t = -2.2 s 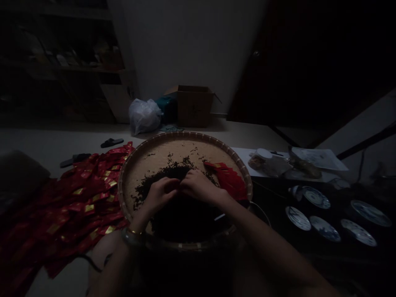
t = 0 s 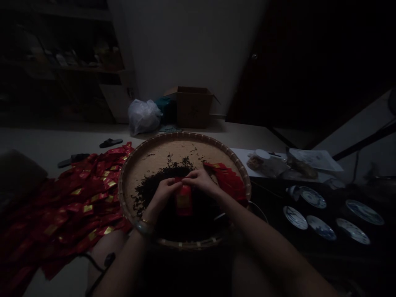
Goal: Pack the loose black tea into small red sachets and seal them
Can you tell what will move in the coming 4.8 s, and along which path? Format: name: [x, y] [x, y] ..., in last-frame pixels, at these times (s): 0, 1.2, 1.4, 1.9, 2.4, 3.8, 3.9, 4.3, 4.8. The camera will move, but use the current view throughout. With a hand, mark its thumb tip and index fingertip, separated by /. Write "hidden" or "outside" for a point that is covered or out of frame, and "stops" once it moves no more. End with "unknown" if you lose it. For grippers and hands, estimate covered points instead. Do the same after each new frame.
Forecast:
red tea sachet with gold label: [183, 198] [179, 183] [182, 188] [182, 193] [185, 191] [184, 192] [182, 189] [180, 192] [179, 197]
black handheld heat sealer: [228, 210] [225, 206] [222, 188] [192, 181] [196, 174] [191, 183] [191, 184] [195, 189] [210, 185]
left hand: [185, 184]/[185, 183] [186, 188]/[185, 182] [189, 192]/[187, 186] [191, 196]/[189, 191] [192, 199]/[191, 191] [189, 191]/[185, 184] [185, 187]/[182, 181] [183, 184]/[180, 182] [181, 183]/[179, 183]
right hand: [181, 181]/[184, 182] [226, 212]/[215, 195] [220, 198]/[212, 178] [192, 186]/[186, 176] [197, 178]/[192, 171] [193, 192]/[188, 177] [195, 192]/[191, 176] [200, 198]/[195, 180] [216, 194]/[212, 189]

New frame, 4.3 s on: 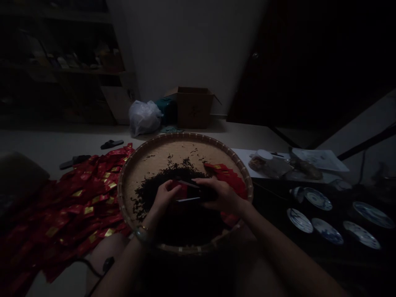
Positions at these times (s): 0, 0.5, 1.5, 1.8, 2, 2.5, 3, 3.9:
red tea sachet with gold label: [180, 195] [180, 200] [184, 207] [187, 209] [186, 211] [185, 206] [187, 202] [190, 204]
black handheld heat sealer: [194, 192] [211, 187] [220, 199] hidden hidden hidden hidden hidden
left hand: [183, 186]/[180, 184] [181, 185]/[180, 185] [184, 186]/[182, 187] [186, 189]/[186, 188] [187, 191]/[186, 191] [185, 188]/[182, 187] stops
right hand: [201, 201]/[195, 183] [217, 197]/[213, 191] [184, 187]/[188, 188] [186, 188]/[188, 189] [185, 191]/[187, 191] [188, 190]/[189, 189] [189, 191]/[188, 188] [190, 188]/[187, 184]

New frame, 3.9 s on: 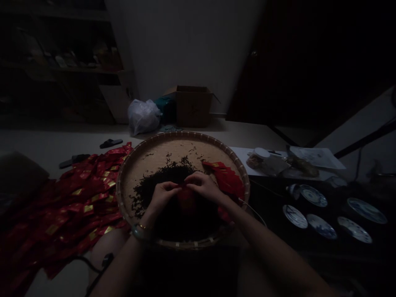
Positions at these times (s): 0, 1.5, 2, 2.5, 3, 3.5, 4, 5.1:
red tea sachet with gold label: [186, 200] [182, 207] [185, 220] stops
red tea sachet with gold label: hidden hidden hidden [214, 167] [186, 173] [182, 182] [184, 176] [183, 186]
left hand: [182, 189]/[179, 188] [184, 191]/[178, 195] [184, 209]/[183, 206] [183, 210]/[184, 205] [183, 179]/[184, 173] [179, 182]/[182, 177] [173, 179]/[177, 175] [179, 189]/[181, 177]
right hand: [187, 185]/[184, 182] [223, 197]/[220, 194] unknown

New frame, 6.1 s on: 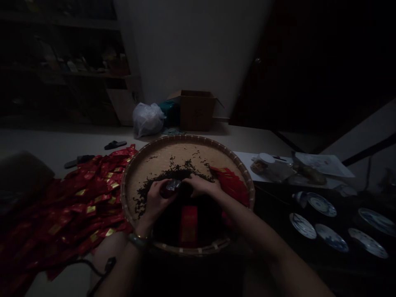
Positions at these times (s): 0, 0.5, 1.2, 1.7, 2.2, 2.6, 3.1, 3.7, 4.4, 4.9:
red tea sachet with gold label: [170, 189] [170, 189] [177, 181] [177, 182] stops
left hand: [175, 191]/[169, 180] [175, 191]/[169, 180] [185, 184]/[177, 174] [184, 184]/[175, 175] [184, 187]/[177, 176] stops
right hand: [193, 198]/[182, 182] [190, 182]/[185, 176] [187, 168]/[183, 160] [186, 176]/[178, 171] [185, 182]/[179, 183] [182, 182]/[177, 180] [191, 186]/[183, 178] [190, 189]/[184, 185] [183, 179]/[176, 173] [185, 180]/[179, 181]

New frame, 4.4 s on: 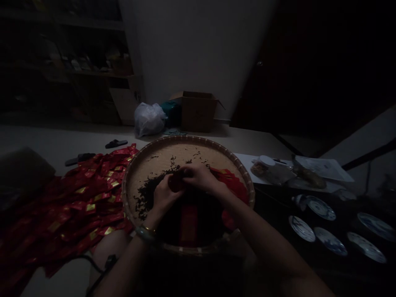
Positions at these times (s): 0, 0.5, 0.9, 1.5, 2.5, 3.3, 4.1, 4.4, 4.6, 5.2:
left hand: [183, 188]/[175, 177] [184, 188]/[176, 178] [185, 189]/[177, 178] [183, 188]/[175, 178] [177, 194]/[176, 173] [175, 188]/[173, 172] [173, 181]/[173, 179] stops
right hand: [184, 179]/[177, 173] [186, 180]/[180, 180] [186, 180]/[182, 181] [190, 166]/[187, 161] [182, 190]/[176, 189] [177, 180]/[177, 182] [180, 172]/[180, 173] [182, 172]/[181, 172] [182, 173]/[178, 166] [176, 179]/[182, 184]

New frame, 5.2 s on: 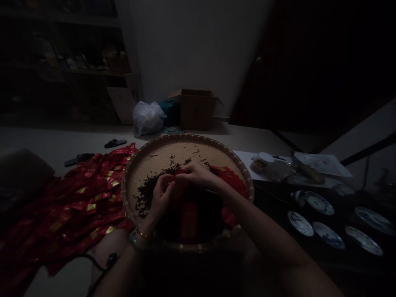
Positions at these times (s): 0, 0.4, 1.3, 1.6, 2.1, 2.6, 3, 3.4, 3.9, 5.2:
red tea sachet with gold label: [178, 186] [180, 184] [181, 191] [182, 191] [180, 188] [178, 190] [180, 190] [184, 193] [185, 192] [180, 187]
black handheld heat sealer: [215, 191] hidden hidden hidden hidden [218, 190] [208, 176] [197, 182] [195, 177] [192, 172]
left hand: [174, 181]/[173, 177] [179, 177]/[178, 173] [181, 177]/[180, 177] [183, 177]/[180, 180] [189, 187]/[185, 183] [186, 186]/[183, 182] [189, 188]/[186, 184] [194, 194]/[191, 191] [195, 197]/[191, 190] [189, 185]/[186, 186]
right hand: [175, 177]/[182, 183] [180, 174]/[178, 176] [182, 176]/[183, 178] [182, 176]/[184, 178] [185, 174]/[183, 175] [217, 200]/[213, 189] [206, 184]/[199, 169] [193, 188]/[188, 181] [194, 183]/[185, 177] [190, 181]/[183, 170]

